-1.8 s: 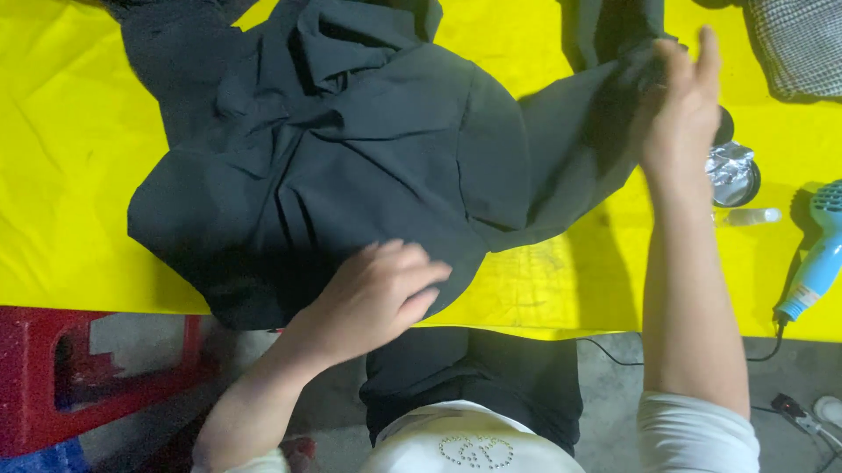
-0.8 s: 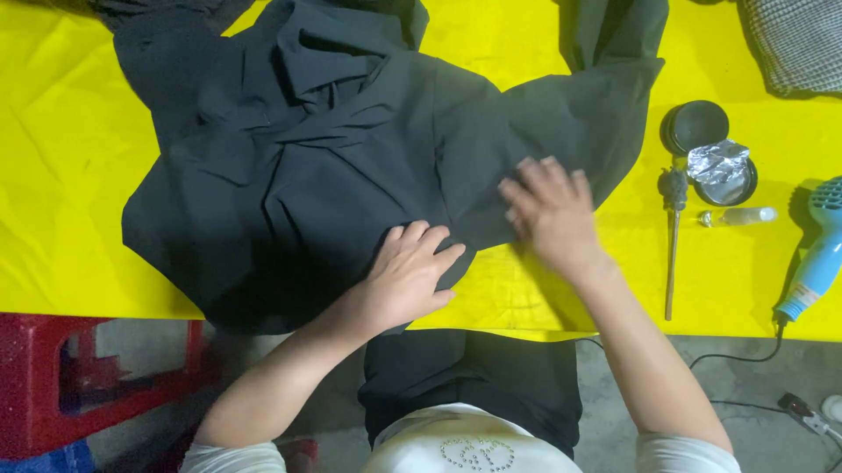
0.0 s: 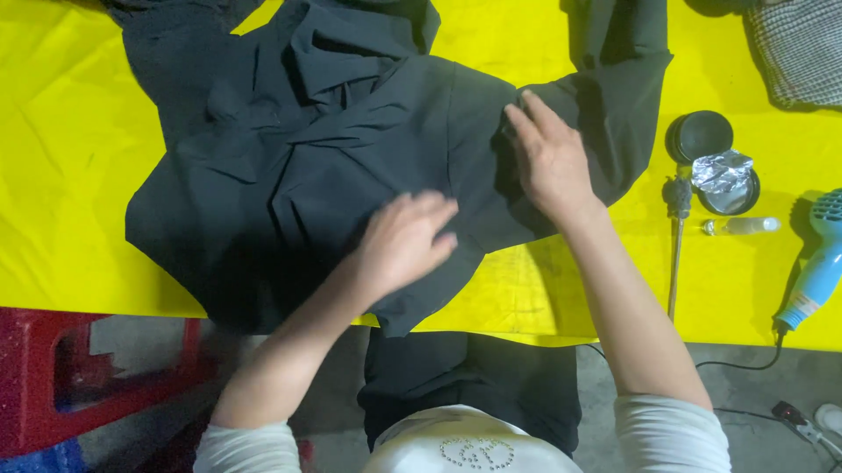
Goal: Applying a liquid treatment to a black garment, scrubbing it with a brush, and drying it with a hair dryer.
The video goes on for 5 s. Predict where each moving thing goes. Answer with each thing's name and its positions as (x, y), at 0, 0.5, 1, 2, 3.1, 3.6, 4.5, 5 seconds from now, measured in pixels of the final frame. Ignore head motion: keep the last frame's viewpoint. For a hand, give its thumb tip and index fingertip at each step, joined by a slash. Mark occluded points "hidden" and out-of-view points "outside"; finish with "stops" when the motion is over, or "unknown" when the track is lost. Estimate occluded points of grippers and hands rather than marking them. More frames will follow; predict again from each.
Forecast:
long-handled brush with gray head: (678, 234) (678, 234) (678, 234) (687, 241) (703, 179) (720, 176) (554, 213) (502, 214)
left hand: (455, 235)/(456, 200) (371, 95)/(374, 87) (454, 228)/(466, 190) (489, 301)/(505, 274) (489, 308)/(490, 284) (480, 294)/(475, 257) stops
right hand: (528, 128)/(518, 101) (621, 95)/(618, 85) (523, 187)/(520, 162) (689, 287)/(685, 287) (716, 218)/(715, 194) (723, 221)/(725, 198) (572, 277)/(557, 239) (545, 267)/(522, 232)

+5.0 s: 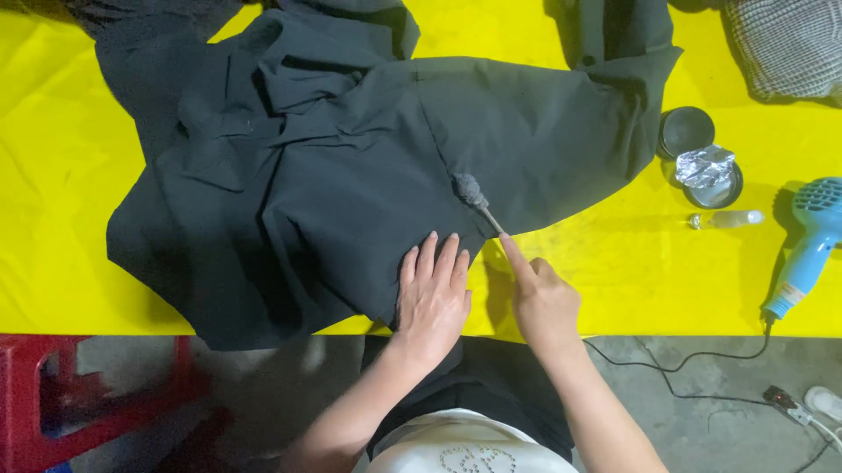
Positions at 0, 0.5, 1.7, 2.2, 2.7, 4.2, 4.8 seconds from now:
long-handled brush with gray head: (489, 217) (551, 191) (510, 204) (492, 204) (494, 211) (568, 193) (580, 222)
left hand: (466, 295)/(468, 257) (467, 295)/(469, 258) (469, 299)/(470, 262) (468, 300)/(469, 265) (468, 302)/(470, 265) (488, 289)/(493, 250) (491, 286)/(492, 244)
right hand: (535, 268)/(510, 234) (571, 252)/(552, 213) (541, 261)/(519, 227) (526, 256)/(504, 221) (535, 265)/(513, 232) (577, 251)/(565, 219) (589, 284)/(583, 253)

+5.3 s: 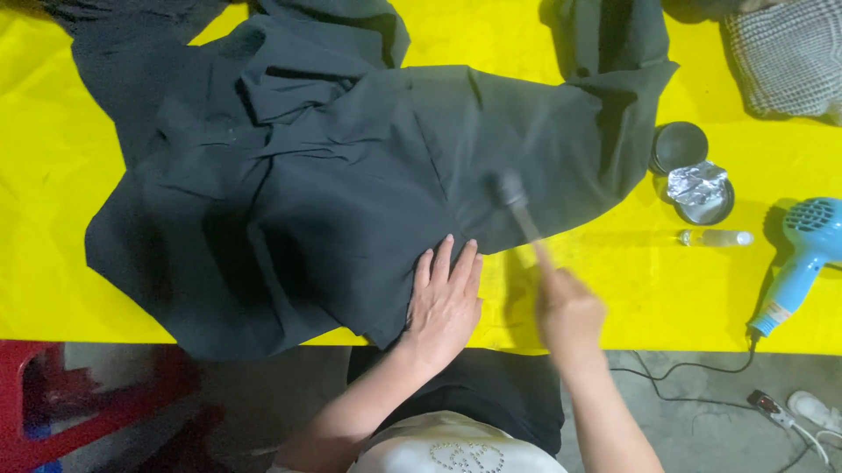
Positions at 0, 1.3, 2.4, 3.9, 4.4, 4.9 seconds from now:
long-handled brush with gray head: (525, 221) (562, 208) (685, 184) (523, 263) (555, 218) (527, 260)
right hand: (544, 277)/(528, 249) (572, 266)/(563, 231) (656, 250)/(661, 214) (547, 316)/(547, 287) (555, 284)/(555, 251) (557, 313)/(552, 283)

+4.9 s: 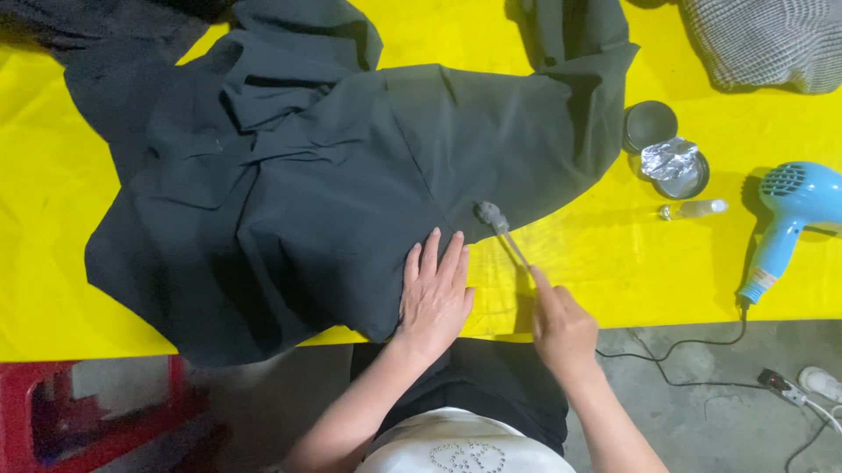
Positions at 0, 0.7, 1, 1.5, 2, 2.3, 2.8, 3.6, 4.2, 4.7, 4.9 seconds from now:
long-handled brush with gray head: (510, 243) (641, 163) (627, 171) stops
small clear spray bottle: (692, 209) (692, 209) (692, 209) (693, 208) (534, 185) (482, 201) (562, 162) (505, 216) (690, 211) (682, 216) (686, 221)
left hand: (471, 291)/(468, 253) (470, 290)/(469, 251) (471, 290)/(470, 251) (475, 290)/(469, 246) (470, 290)/(466, 252) (470, 289)/(466, 252) (468, 292)/(465, 252) (469, 293)/(466, 253) (452, 448)/(517, 432) unknown
right hand: (546, 295)/(538, 265) (626, 234)/(631, 194) (622, 227)/(637, 202) (679, 203)/(708, 202) (535, 208)/(531, 157) (491, 213)/(472, 189) (543, 185)/(538, 141) (507, 233)/(492, 196) (663, 208)/(692, 195) (670, 214)/(697, 210) (674, 220)/(726, 204)

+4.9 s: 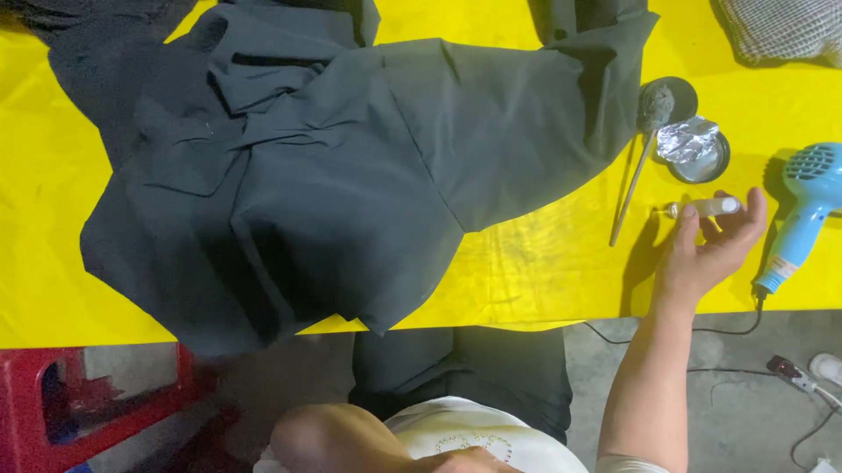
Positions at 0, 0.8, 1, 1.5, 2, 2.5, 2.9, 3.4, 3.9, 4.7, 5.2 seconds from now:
long-handled brush with gray head: (643, 158) (650, 150) (696, 139) (673, 137) (661, 146) (544, 194) (528, 200) (529, 201) (507, 210) (494, 224) (672, 156)
right hand: (694, 208)/(753, 191) (624, 205)/(650, 180) (649, 195)/(664, 175) (641, 189)/(651, 165) (639, 192)/(648, 168) (525, 259)/(537, 226) (521, 257)/(516, 231) (539, 264)/(530, 225) (534, 262)/(525, 227) (529, 272)/(513, 242) (645, 231)/(662, 187)

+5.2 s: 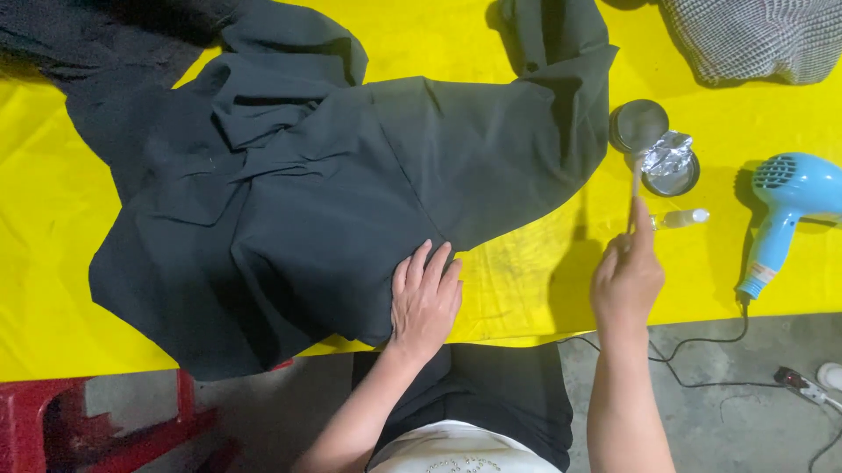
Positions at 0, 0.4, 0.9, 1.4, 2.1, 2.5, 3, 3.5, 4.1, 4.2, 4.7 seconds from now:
long-handled brush with gray head: (637, 171) (630, 160) (579, 181) (510, 204) (494, 249) (492, 204) (513, 213) (661, 146) (631, 159) (623, 161) (618, 180)
left hand: (460, 281)/(462, 263) (461, 282)/(462, 263) (462, 280)/(459, 262) (459, 281)/(459, 264) (454, 281)/(458, 264) (427, 294)/(419, 262) (429, 295)/(417, 261) (431, 295)/(419, 261) (432, 293)/(422, 257) stops
right hand: (621, 242)/(631, 200) (625, 215)/(625, 179) (563, 253)/(564, 208) (524, 266)/(504, 233) (536, 292)/(511, 261) (517, 270)/(492, 239) (531, 277)/(509, 241) (629, 231)/(640, 184) (606, 221)/(614, 186) (597, 216)/(605, 185) (769, 238)/(822, 237)

